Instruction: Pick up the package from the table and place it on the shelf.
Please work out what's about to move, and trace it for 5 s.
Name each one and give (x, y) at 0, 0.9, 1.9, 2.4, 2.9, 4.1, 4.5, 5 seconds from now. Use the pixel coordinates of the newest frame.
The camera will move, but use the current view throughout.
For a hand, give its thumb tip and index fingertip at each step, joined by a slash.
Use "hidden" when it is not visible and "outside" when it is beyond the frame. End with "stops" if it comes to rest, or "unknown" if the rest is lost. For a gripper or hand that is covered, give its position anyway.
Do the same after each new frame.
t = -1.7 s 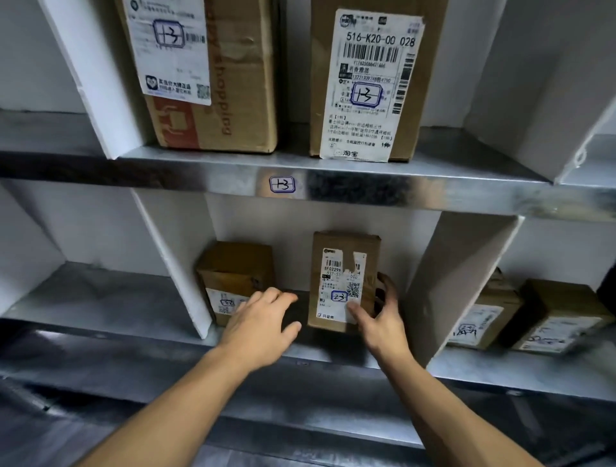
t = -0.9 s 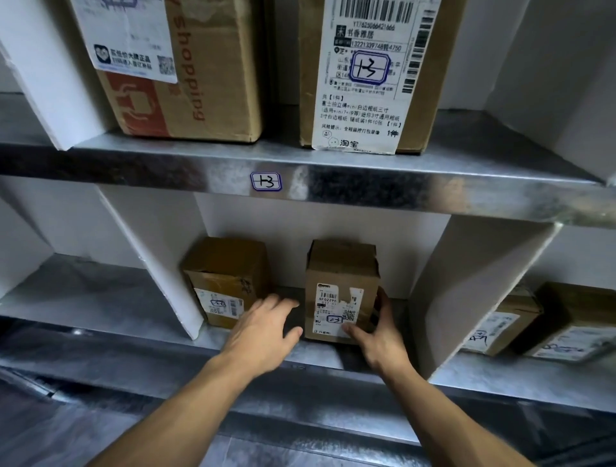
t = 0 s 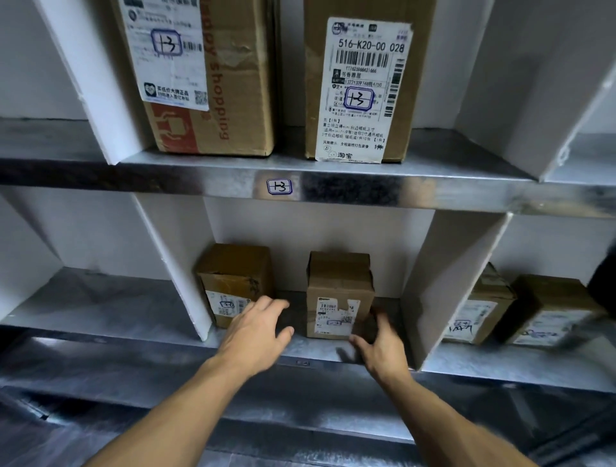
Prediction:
left hand: (293, 322)/(289, 296) outside unknown
right hand: (351, 336)/(366, 312) outside unknown

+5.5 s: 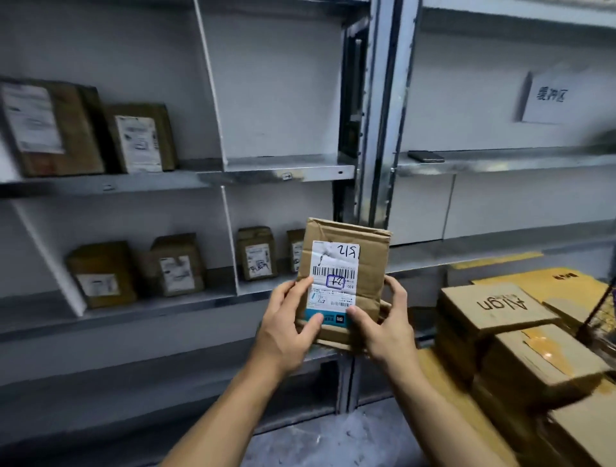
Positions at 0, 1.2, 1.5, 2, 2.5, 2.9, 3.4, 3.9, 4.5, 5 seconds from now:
cardboard box with round blue sticker and blue-striped label: (342, 284) outside outside outside outside outside outside outside outside outside
left hand: (319, 317)/(312, 277) outside outside outside outside outside outside outside outside outside
right hand: (347, 307)/(382, 274) outside outside outside outside outside outside outside outside outside

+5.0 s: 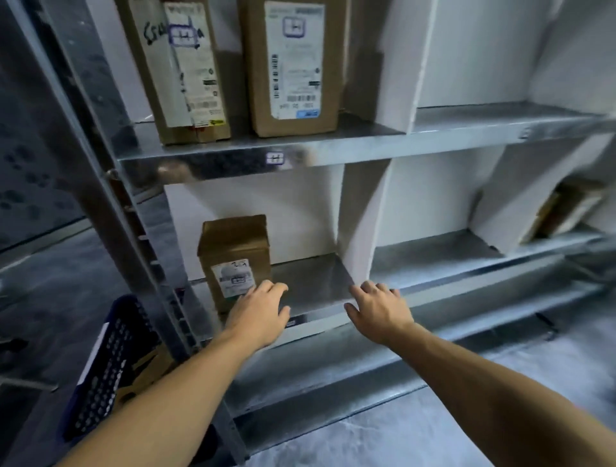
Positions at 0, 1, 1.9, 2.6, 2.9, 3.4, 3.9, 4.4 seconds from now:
left hand: (289, 301)/(287, 283) outside outside outside outside outside outside outside
right hand: (346, 303)/(353, 294) outside outside outside outside outside outside outside

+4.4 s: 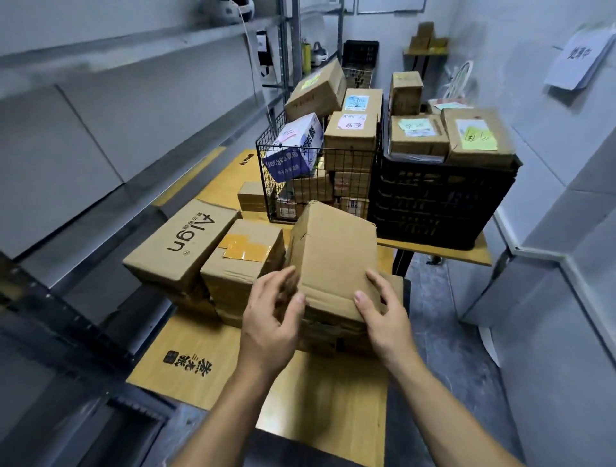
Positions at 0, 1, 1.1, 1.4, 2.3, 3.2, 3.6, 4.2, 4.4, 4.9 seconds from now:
plain cardboard box with clear tape and white label: (332, 265) (309, 262) (311, 260) (337, 262) (163, 346) hidden hidden hidden hidden hidden
left hand: (299, 294)/(291, 267) (300, 301)/(280, 266) (304, 302)/(284, 266) (325, 313)/(301, 263) (130, 439)/(78, 398) unknown
right hand: (356, 292)/(365, 269) (350, 290)/(345, 266) (351, 291)/(349, 261) (355, 294)/(374, 262) (251, 346)/(242, 319) unknown

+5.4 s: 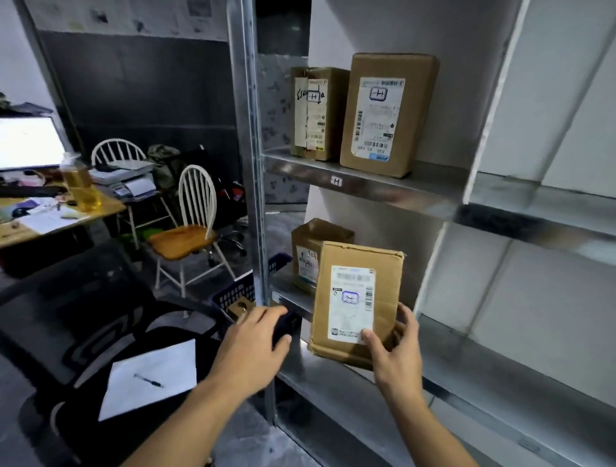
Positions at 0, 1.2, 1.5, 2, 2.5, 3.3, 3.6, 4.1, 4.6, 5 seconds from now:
plain cardboard box with clear tape and white label: (356, 303) (373, 277) (375, 277) (368, 280) (368, 280) hidden hidden hidden hidden hidden
left hand: (290, 331)/(287, 303) (315, 292)/(317, 277) (310, 289)/(312, 274) (302, 295)/(310, 279) (319, 356)/(333, 336) unknown
right hand: (365, 330)/(398, 303) (369, 312)/(391, 313) (371, 310)/(395, 316) (364, 337)/(389, 336) (373, 394)/(392, 384) unknown

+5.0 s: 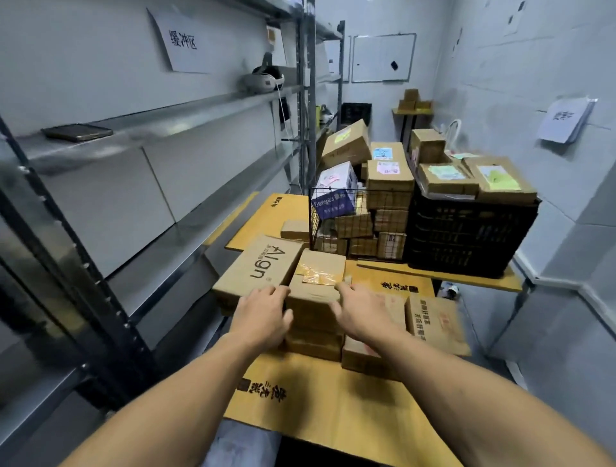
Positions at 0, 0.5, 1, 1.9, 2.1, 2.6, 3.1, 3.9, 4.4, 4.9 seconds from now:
cardboard box with orange tape: (317, 287) (321, 284) (337, 269) (327, 242) (310, 247) (238, 285) (105, 350) outside hidden hidden
left hand: (293, 304)/(288, 282) (302, 297)/(297, 279) (301, 268)/(300, 255) (309, 260)/(301, 236) (282, 263)/(274, 242) (208, 316)/(193, 280) (31, 427)/(8, 375) unknown
right hand: (326, 299)/(335, 284) (323, 287)/(332, 275) (346, 280)/(356, 267) (337, 250)/(355, 228) (332, 259)/(343, 237) (279, 298)/(272, 277) (94, 399)/(124, 324) outside unknown

